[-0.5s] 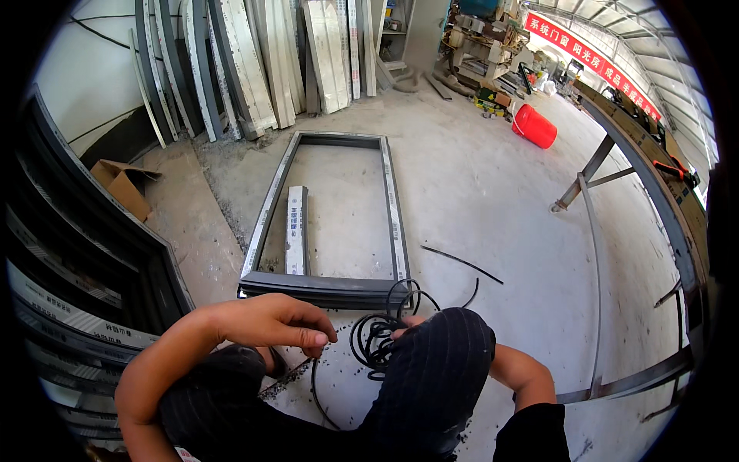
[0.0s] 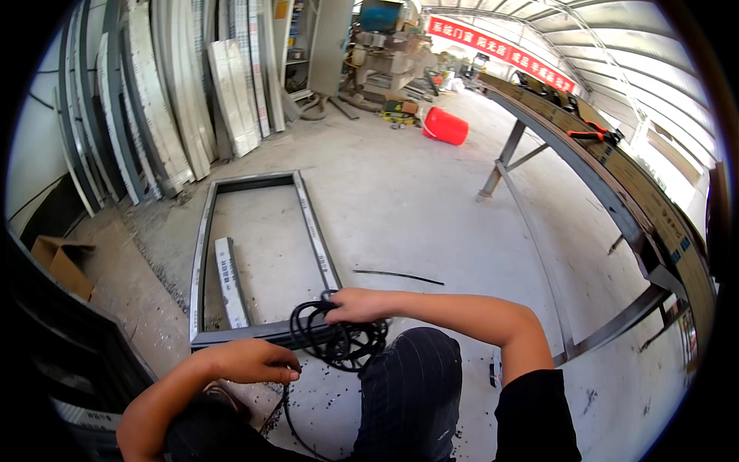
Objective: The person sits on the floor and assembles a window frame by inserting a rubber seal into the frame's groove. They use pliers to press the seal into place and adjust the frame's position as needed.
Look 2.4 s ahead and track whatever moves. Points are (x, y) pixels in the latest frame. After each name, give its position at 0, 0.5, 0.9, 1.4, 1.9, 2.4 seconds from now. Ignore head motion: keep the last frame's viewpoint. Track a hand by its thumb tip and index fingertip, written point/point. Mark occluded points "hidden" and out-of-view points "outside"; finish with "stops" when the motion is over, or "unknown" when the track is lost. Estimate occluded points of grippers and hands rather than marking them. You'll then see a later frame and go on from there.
coil of black rubber seal: (339, 335) (420, 321) (480, 274) (345, 236) hidden hidden
left hand: (298, 380)/(297, 373) (284, 385)/(281, 382) (286, 386)/(284, 383) (280, 380)/(276, 376) (292, 389)/(287, 386) (274, 401)/(266, 396)
right hand: (329, 322)/(339, 319) (427, 307)/(439, 310) (455, 276)/(457, 275) (376, 177)/(382, 183) (486, 105)/(482, 111) (289, 320)/(287, 318)

